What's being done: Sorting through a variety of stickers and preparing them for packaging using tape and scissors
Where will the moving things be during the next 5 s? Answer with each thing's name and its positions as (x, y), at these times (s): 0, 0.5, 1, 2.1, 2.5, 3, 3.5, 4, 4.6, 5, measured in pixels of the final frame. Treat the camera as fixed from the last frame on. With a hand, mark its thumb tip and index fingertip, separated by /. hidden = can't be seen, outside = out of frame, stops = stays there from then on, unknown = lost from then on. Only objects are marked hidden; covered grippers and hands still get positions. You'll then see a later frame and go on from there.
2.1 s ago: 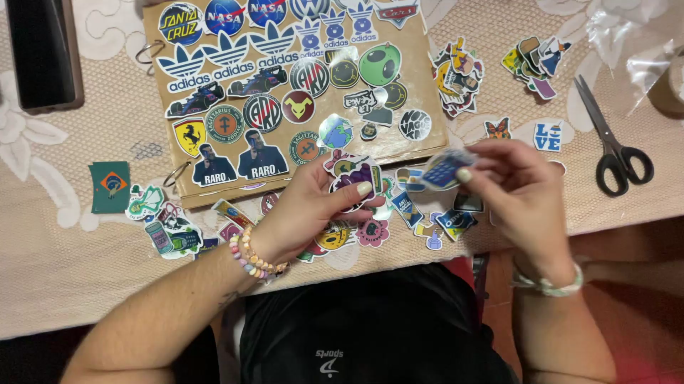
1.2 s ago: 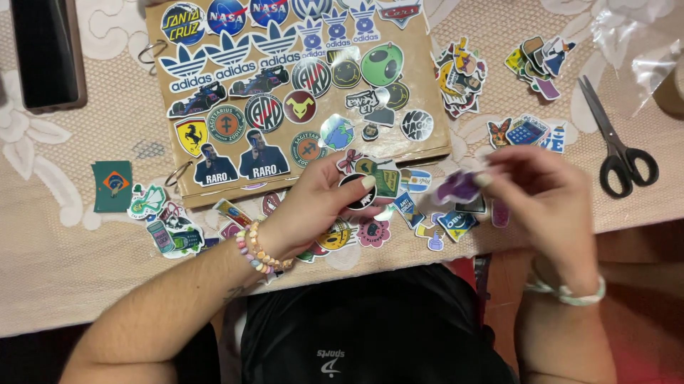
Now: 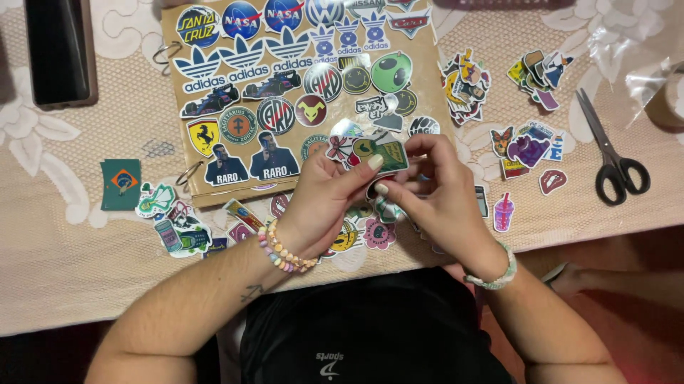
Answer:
round red and black sticker: (377, 192) (402, 107) stops
green and gold sticker: (383, 156) (387, 176) (472, 185) (475, 163) (508, 155) (543, 126) (543, 126) (543, 126) hidden hidden
cherries with bow sticker: (343, 150) (343, 158) (374, 165) (462, 160) hidden hidden hidden hidden hidden hidden
blue and white flag sticker: (422, 184) (422, 184) (422, 184) (422, 184) (422, 184) (422, 184) (422, 183) (434, 202) (520, 131) (520, 131)
left hand: (378, 162)/(370, 144) (381, 182)/(363, 162) (381, 178)/(395, 174) (400, 199)/(407, 163) (379, 198)/(386, 190) (392, 203)/(395, 197) (378, 197)/(384, 185) (414, 207)/(425, 196) (303, 269)/(298, 258) (275, 275)/(261, 248)
right hand: (380, 188)/(405, 153) (397, 114)/(415, 89) (479, 185)/(492, 162) (472, 168)/(482, 145) (515, 162)/(527, 138) (452, 178)/(460, 172) (429, 190)/(439, 178) (445, 208)/(452, 189) (443, 181)/(446, 166) (346, 245)/(345, 224)

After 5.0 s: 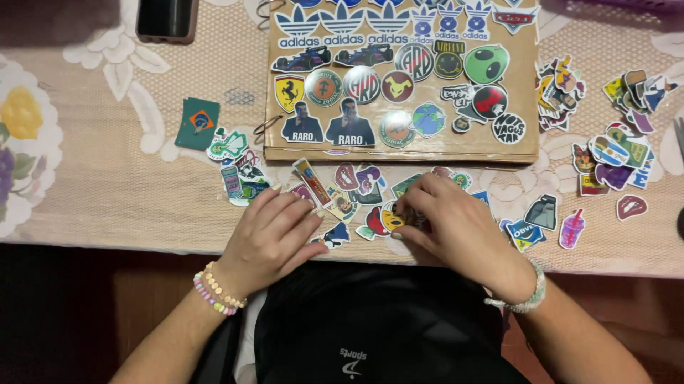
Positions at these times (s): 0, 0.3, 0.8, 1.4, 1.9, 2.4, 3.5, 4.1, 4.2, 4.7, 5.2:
yellow melting smiley sticker: (393, 220) (398, 217) (537, 175) (597, 166) stops
red skull apple sticker: (375, 221) (375, 221) (379, 219) (428, 248) (516, 90) stops
blue and white bird sticker: (336, 235) (336, 233) (344, 233) (356, 233) (356, 233) (336, 233) (193, 100) stops
left hand: (327, 246)/(320, 217) (334, 232)/(327, 223) (368, 262)/(376, 240) (411, 288)/(418, 263) (339, 237)/(339, 232) (332, 265)/(325, 245) (273, 246)/(264, 182) (249, 252)/(242, 176) (264, 275)/(273, 204) (221, 208)/(209, 149) (392, 308)/(414, 241)
right hand: (401, 233)/(404, 212) (398, 228)/(398, 201) (556, 166)/(573, 154) (436, 245)/(426, 230) (533, 86)/(549, 73) (402, 230)/(400, 206) (454, 207)/(451, 186) (524, 199)/(532, 187) (536, 207)/(545, 187) (533, 211)/(542, 194) (550, 255)/(616, 206)

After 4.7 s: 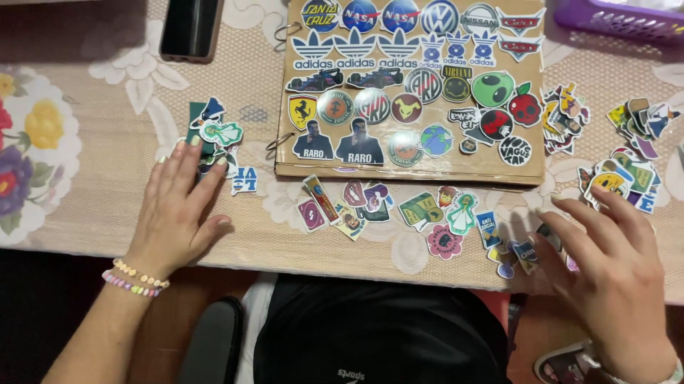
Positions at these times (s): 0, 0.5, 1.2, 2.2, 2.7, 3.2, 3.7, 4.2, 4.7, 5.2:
green ghost figure sticker: (462, 213) (462, 213) (458, 208) hidden hidden (308, 205) (285, 188) (264, 172) (243, 156) (243, 156)
green banknote sticker: (420, 211) (420, 211) (383, 200) (344, 212) (304, 206) (264, 200) hidden hidden hidden hidden
blue OBVIO sticker: (526, 255) (526, 255) hidden (447, 239) (444, 239) (447, 241) (335, 196) (230, 197) hidden hidden
pink drink cup sticker: (578, 253) (578, 253) hidden hidden (347, 203) (346, 204) (256, 175) (239, 146) (230, 147) (230, 147)
left hand: (230, 220)/(221, 162) (397, 327)/(420, 259) (402, 307)/(416, 239) (320, 276)/(325, 219) (220, 195)/(232, 169) (359, 309)/(380, 242) (274, 272)/(273, 204) (245, 235)/(230, 158) (290, 267)/(297, 206) (258, 267)/(255, 196)
right hand: (540, 232)/(549, 216) (558, 278)/(623, 229) (445, 283)/(490, 220) (344, 281)/(361, 209) (253, 257)/(253, 192) (456, 324)/(460, 251) (338, 276)/(345, 205) (252, 231)/(237, 200) (445, 239)/(429, 225) (463, 228)/(452, 217)

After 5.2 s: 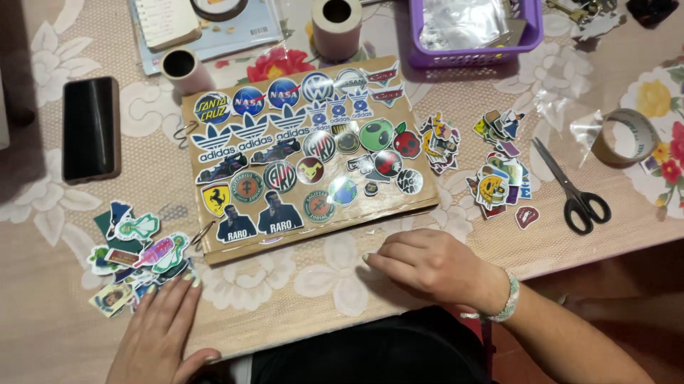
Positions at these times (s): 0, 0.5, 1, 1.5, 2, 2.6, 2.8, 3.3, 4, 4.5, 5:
piece of clear tape: hidden hidden hidden hidden hidden outside (477, 101) (371, 236) (348, 242) (357, 287) (373, 282)
left hand: (219, 354)/(197, 286) (219, 298)/(189, 262) (372, 17)/(385, 21) outside outside (427, 60)/(431, 53) (390, 180)/(390, 166) (364, 256)/(362, 243) (303, 277)/(296, 259) (366, 327)/(376, 351) (369, 355)/(376, 331)
right hand: (381, 267)/(371, 259) (488, 129)/(484, 109) (544, 14)/outside (530, 4)/outside (529, 8)/outside outside (475, 98)/(478, 99) (384, 230)/(381, 217) (398, 226)/(396, 232) (398, 280)/(394, 278) (399, 285)/(400, 279)

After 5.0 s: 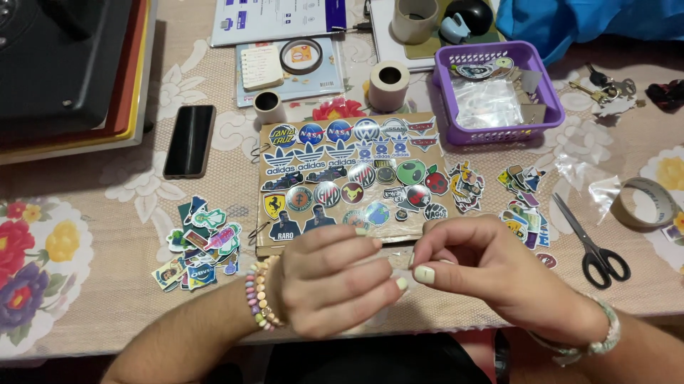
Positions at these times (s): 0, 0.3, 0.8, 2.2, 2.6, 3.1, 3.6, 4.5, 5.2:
green alien sticker: (411, 172) (411, 172) (411, 172) (411, 172) (411, 172) (410, 179) (436, 160) (423, 176) (410, 209)
planet Earth sticker: (376, 213) (376, 213) (376, 213) (376, 213) (376, 213) (376, 213) (375, 218) (372, 226) (374, 229)
piece of clear tape: (398, 259) (407, 261) (406, 259) (457, 237) hidden hidden hidden hidden hidden
left hand: (390, 295)/(397, 284) (398, 263)/(386, 241) (398, 258)/(387, 213) (290, 208)/(310, 213) (366, 194)/(364, 190) (373, 191)/(374, 176) (396, 245)/(391, 200) (394, 305)/(400, 241) (364, 253)/(368, 224)
right hand: (416, 272)/(418, 270) (415, 271)/(415, 271) (423, 268)/(414, 258) (454, 248)/(471, 229) (430, 199)/(442, 161) (417, 184)/(411, 145) (440, 167)/(447, 137) (424, 182)/(432, 160) (412, 216)/(414, 196)

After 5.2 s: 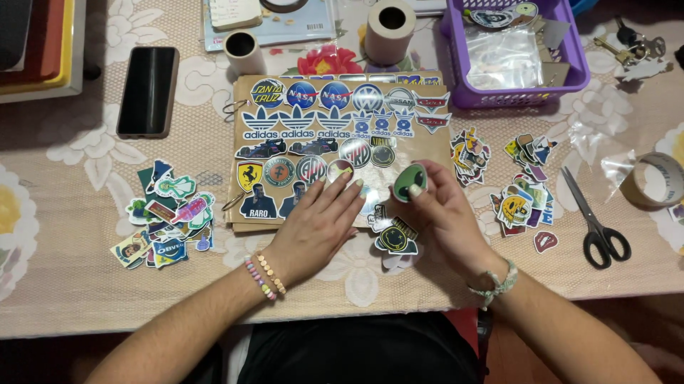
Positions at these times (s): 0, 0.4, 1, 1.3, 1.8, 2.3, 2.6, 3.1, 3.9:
green alien sticker: (410, 182) (395, 202) (400, 269) (396, 277) (395, 296) (391, 300) (374, 297) (375, 286) (376, 295)
planet Earth sticker: (369, 203) (366, 226) stops
left hand: (357, 230)/(362, 197) (357, 247)/(360, 235) (375, 279)/(383, 277) (363, 284)/(379, 280) (371, 294)/(388, 285) (367, 303)/(381, 291) (350, 303)/(364, 292) (356, 307)/(368, 292) (359, 323)/(357, 307)
right hand: (413, 190)/(415, 166) (398, 209)/(410, 177) (396, 259)/(409, 255) (418, 286)/(412, 273) (422, 297)/(405, 291) (408, 298)/(401, 292) (390, 301)/(387, 288) (393, 279)/(392, 265) (382, 283)/(372, 266)

